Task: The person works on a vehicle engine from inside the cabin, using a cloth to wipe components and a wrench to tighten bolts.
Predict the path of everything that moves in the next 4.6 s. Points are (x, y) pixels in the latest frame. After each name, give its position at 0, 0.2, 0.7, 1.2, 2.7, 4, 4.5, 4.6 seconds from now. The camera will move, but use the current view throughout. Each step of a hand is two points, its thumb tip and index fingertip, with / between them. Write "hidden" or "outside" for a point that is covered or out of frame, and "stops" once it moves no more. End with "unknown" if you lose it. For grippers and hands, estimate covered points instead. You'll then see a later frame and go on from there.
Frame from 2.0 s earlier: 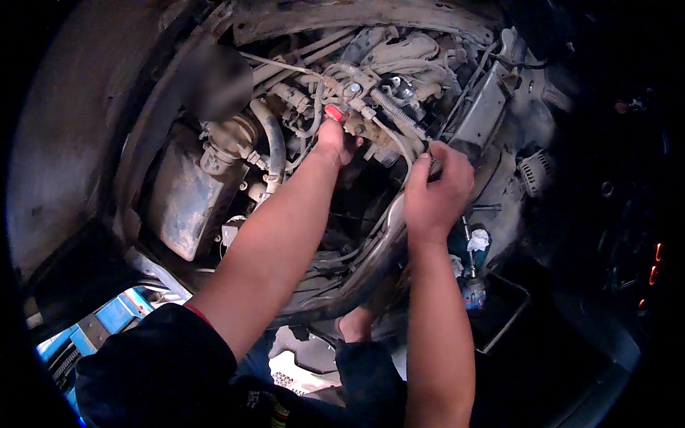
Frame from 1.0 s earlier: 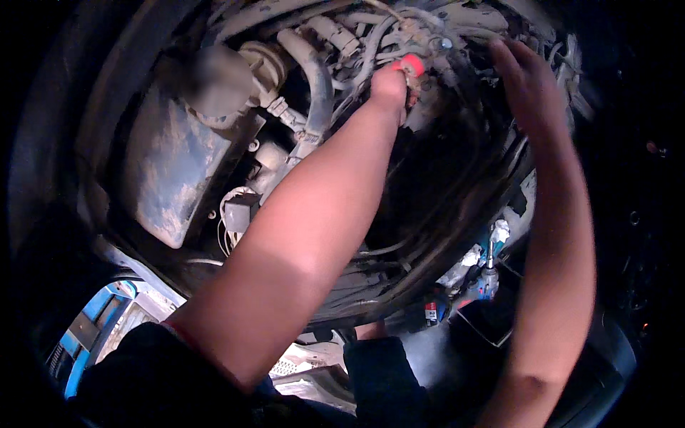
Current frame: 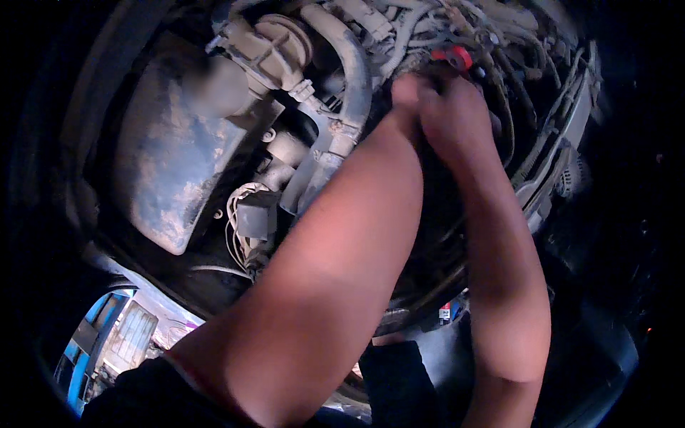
left hand: (423, 72)/(433, 74) (430, 74)/(424, 76) (438, 73)/(432, 73) (443, 69)/(440, 70) (444, 50)/(447, 52) (433, 60)/(427, 55) (424, 55)/(438, 52) (425, 56)/(437, 54)
right hand: (425, 83)/(431, 81) (421, 69)/(432, 71) (392, 66)/(410, 54) (403, 52)/(422, 58) (380, 73)/(388, 75) (501, 81)/(504, 68) stops

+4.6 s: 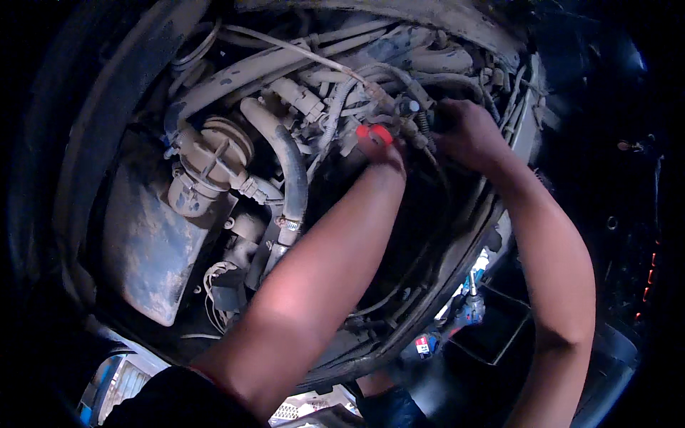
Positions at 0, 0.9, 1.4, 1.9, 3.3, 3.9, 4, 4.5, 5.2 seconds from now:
left hand: (366, 116)/(380, 109) (408, 116)/(407, 108) (417, 120)/(410, 114) (397, 116)/(397, 100) (370, 107)/(385, 107) (357, 101)/(370, 98) (355, 98)/(368, 96) (348, 96)/(362, 96) (351, 95)/(361, 98)
right hand: (436, 132)/(438, 117) (439, 111)/(447, 100) (443, 114)/(454, 107) (443, 140)/(454, 127) (432, 122)/(438, 116) (436, 112)/(435, 112) (435, 112)/(438, 112) (432, 112)/(437, 111) (435, 107)/(440, 106)

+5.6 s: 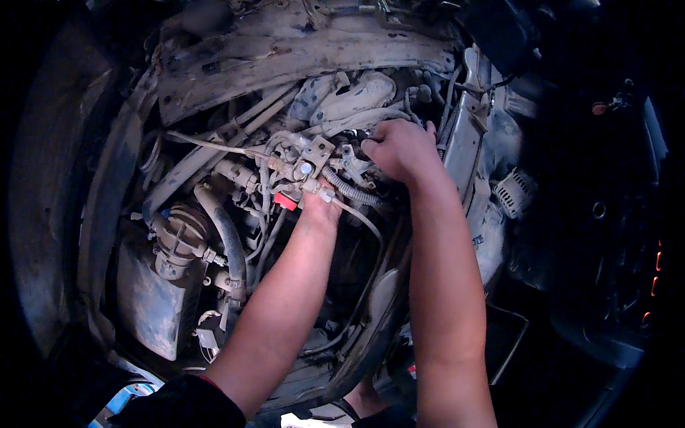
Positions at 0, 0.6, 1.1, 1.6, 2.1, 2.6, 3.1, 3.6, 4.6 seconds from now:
left hand: (309, 153)/(323, 144) (310, 159)/(321, 150) (321, 164)/(312, 158) (322, 165)/(327, 154) unknown
right hand: (367, 146)/(380, 142) (363, 154)/(376, 150) (364, 151)/(374, 149) (358, 167)/(370, 161) (349, 198)/(362, 182) (348, 195)/(364, 182) (350, 193)/(365, 180) (348, 194)/(364, 180) (378, 161)/(378, 158)

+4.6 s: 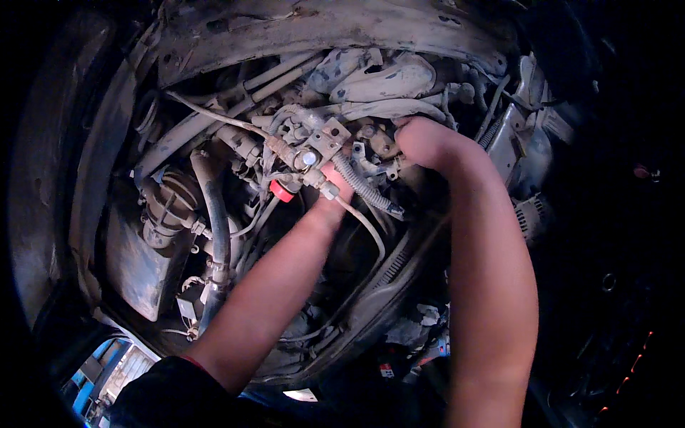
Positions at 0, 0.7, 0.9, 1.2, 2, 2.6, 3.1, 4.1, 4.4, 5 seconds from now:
left hand: (342, 144)/(343, 128) (336, 155)/(344, 149) (338, 153)/(344, 146) (346, 155)/(344, 146) (347, 157)/(347, 147) (328, 143)/(329, 129) (316, 123)/(312, 108) unknown
right hand: (398, 153)/(400, 148) (388, 135)/(387, 145) (390, 138)/(388, 146) (385, 148)/(383, 148) (372, 200)/(393, 159) (369, 233)/(374, 204) (437, 303)/(442, 298) (364, 304)/(376, 292) (379, 278)/(391, 270) (419, 296)/(425, 290)

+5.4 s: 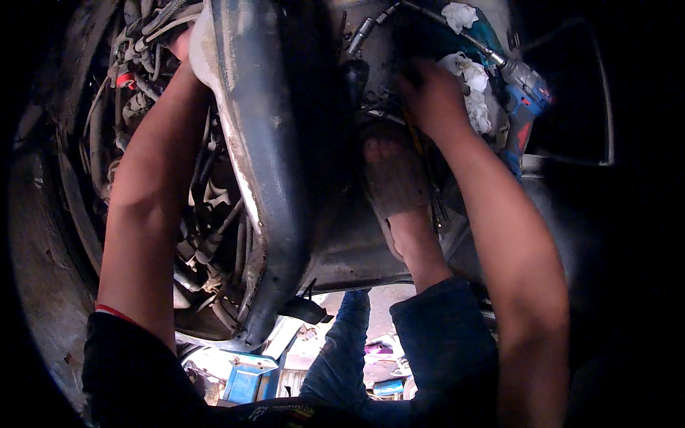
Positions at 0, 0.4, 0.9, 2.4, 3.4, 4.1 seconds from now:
right hand: (398, 79)/(406, 62) (353, 40)/(355, 31) (391, 26)/(371, 27) outside outside (208, 2)/outside

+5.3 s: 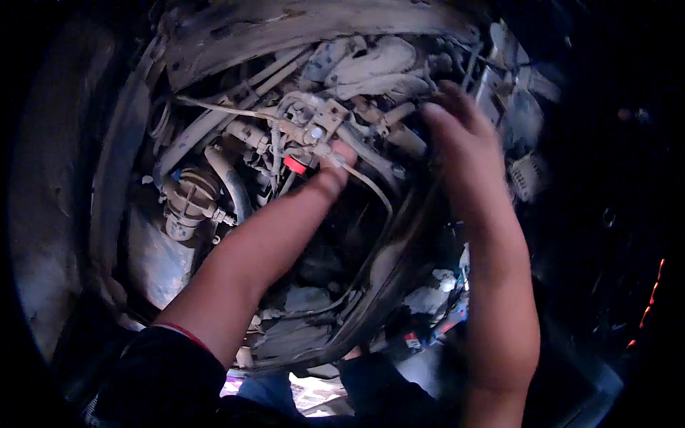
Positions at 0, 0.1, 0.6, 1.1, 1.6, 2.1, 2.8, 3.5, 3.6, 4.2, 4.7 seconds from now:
yellow T-handle socket wrench: hidden hidden (395, 291) (402, 281) (541, 356) (504, 137) (456, 105) (412, 106) (411, 106) (431, 102) (422, 105)
left hand: (342, 137)/(338, 125) (332, 129)/(333, 121) (329, 103)/(322, 90) (336, 113)/(333, 113) (348, 134)/(345, 137) (355, 140)/(350, 132) (357, 133)/(353, 125) stops
right hand: (449, 124)/(448, 102) (531, 252)/(531, 229) (410, 304)/(414, 304) (396, 285)/(408, 282) (551, 361)/(563, 343) (509, 137)/(520, 125) (451, 107)/(449, 95) (382, 108)/(397, 85) (397, 103)/(410, 86) (398, 97)/(413, 83) (392, 103)/(401, 87)

